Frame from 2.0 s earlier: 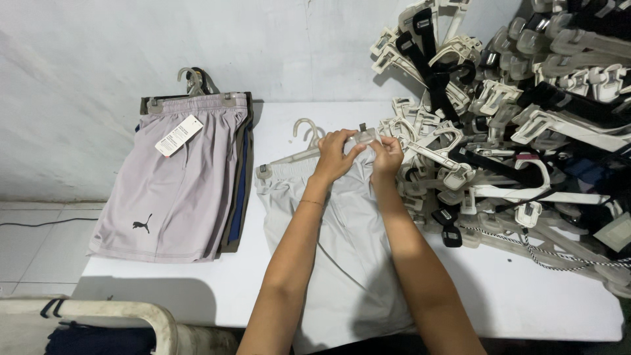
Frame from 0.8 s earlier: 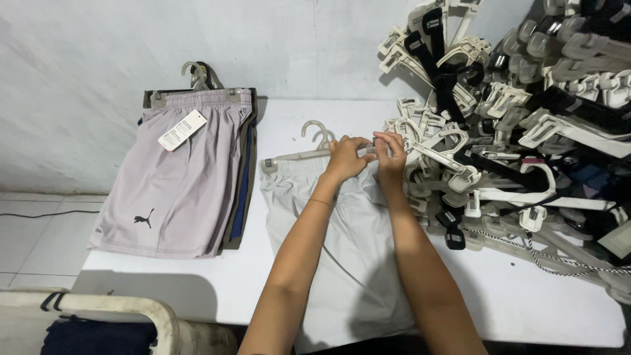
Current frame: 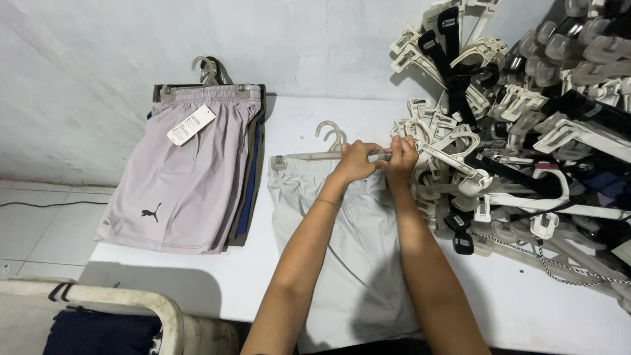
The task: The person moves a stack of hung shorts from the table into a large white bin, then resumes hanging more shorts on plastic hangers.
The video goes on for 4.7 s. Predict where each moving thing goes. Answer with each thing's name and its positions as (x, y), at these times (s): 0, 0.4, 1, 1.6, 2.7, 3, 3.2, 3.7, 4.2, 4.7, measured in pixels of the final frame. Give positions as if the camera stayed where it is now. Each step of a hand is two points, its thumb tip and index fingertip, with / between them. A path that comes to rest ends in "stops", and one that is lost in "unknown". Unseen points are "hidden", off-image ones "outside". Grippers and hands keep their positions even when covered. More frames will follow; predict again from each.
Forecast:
light grey shorts on a clear clip hanger: (347, 237) (343, 235) (343, 242) (343, 242) (344, 245) (342, 242) (343, 240) (342, 201) (336, 220) (340, 223)
left hand: (387, 163)/(385, 153) (351, 157)/(347, 151) (338, 181)/(329, 165) (334, 187)/(330, 172) (322, 172)/(315, 160) (311, 166)/(307, 161) (313, 167)/(309, 152) (306, 228)/(295, 223) (284, 239)/(253, 221) (412, 328)/(413, 326)
right hand: (396, 138)/(387, 151) (390, 134)/(385, 147) (375, 178)/(370, 168) (375, 175)/(369, 168) (365, 177)/(368, 149) (365, 162)/(370, 150) (366, 157)/(371, 146) (397, 112)/(401, 115) (371, 132)/(377, 127) (383, 127)/(385, 117)

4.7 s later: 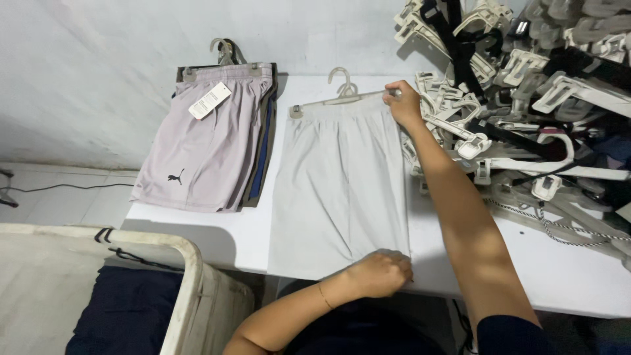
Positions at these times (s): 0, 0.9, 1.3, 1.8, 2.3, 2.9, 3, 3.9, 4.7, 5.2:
light grey shorts on a clear clip hanger: (341, 185) (345, 183) (344, 175) (295, 143) (220, 148) (202, 136) (203, 135) (212, 137) (277, 172) (342, 208)
stack of lilac, navy and olive shorts on hangers: (209, 138) (209, 138) (209, 138) (209, 138) (209, 138) (209, 138) (209, 138) (250, 157) (266, 176) (332, 210)
left hand: (404, 276)/(405, 275) (295, 237)/(276, 229) (287, 238)/(260, 230) (223, 200)/(230, 192) (140, 199)/(140, 194) (127, 192)/(124, 191) (136, 192)/(131, 191) (179, 149)/(170, 161) (261, 200)/(253, 201) (301, 236)/(292, 233)
right hand: (385, 97)/(387, 87) (383, 92)/(386, 83) (390, 94)/(393, 84) (362, 74)/(368, 65) (288, 68)/(291, 59) (245, 57)/(248, 49) (243, 60)/(252, 52) (224, 126)/(254, 128) (316, 172)/(330, 156) (390, 226)/(411, 208)

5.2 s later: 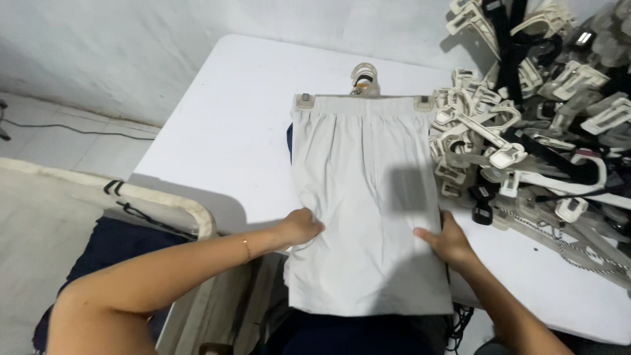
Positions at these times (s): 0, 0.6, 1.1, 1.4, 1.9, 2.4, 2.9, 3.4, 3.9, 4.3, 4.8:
light grey shorts on a clear clip hanger: (365, 202) (370, 208) (364, 189) hidden hidden hidden hidden hidden hidden hidden hidden
stack of lilac, navy and olive shorts on hangers: (360, 205) (383, 216) (384, 200) (395, 143) (405, 151) (382, 139) (376, 125) (388, 120) (382, 114) (376, 119) (387, 109)
left hand: (319, 225)/(308, 220) (299, 212)/(325, 226) (314, 213)/(328, 213) (310, 139)/(308, 157) (312, 135)/(308, 135) (294, 136)/(281, 151) (292, 135)/(290, 149) (303, 169)/(287, 175) (278, 156)/(275, 167) (379, 138)/(377, 110) (376, 104)/(372, 85)
right hand: (413, 229)/(435, 214) (444, 234)/(421, 236) (440, 229)/(421, 227) (433, 155)/(442, 158) (435, 145)/(448, 138) (432, 121)/(430, 135) (425, 118)/(427, 132) (428, 129)/(451, 119) (417, 145)/(425, 141) (417, 146)/(425, 147) (391, 182)/(392, 134)

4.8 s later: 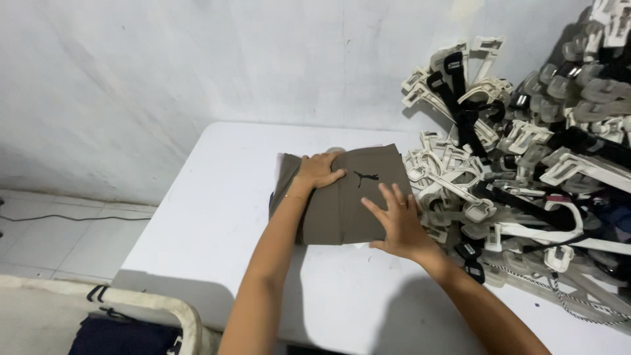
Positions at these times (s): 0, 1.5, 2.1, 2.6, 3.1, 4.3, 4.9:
stack of lilac, navy and olive shorts on hangers: (340, 195) (350, 234) (323, 244) (376, 225) (372, 261) (374, 261) (353, 264)
left hand: (347, 171)/(342, 154) (355, 218)/(349, 206) (342, 234)/(313, 214) (324, 242)/(320, 229) (316, 259)/(289, 261) (306, 252)/(283, 258) (280, 263)/(262, 260)
right hand: (373, 245)/(365, 199) (374, 224)/(410, 230) (356, 241)/(373, 230) (343, 263)/(323, 235) (327, 327)/(318, 286) (409, 260)/(438, 244) (389, 263)/(416, 235)

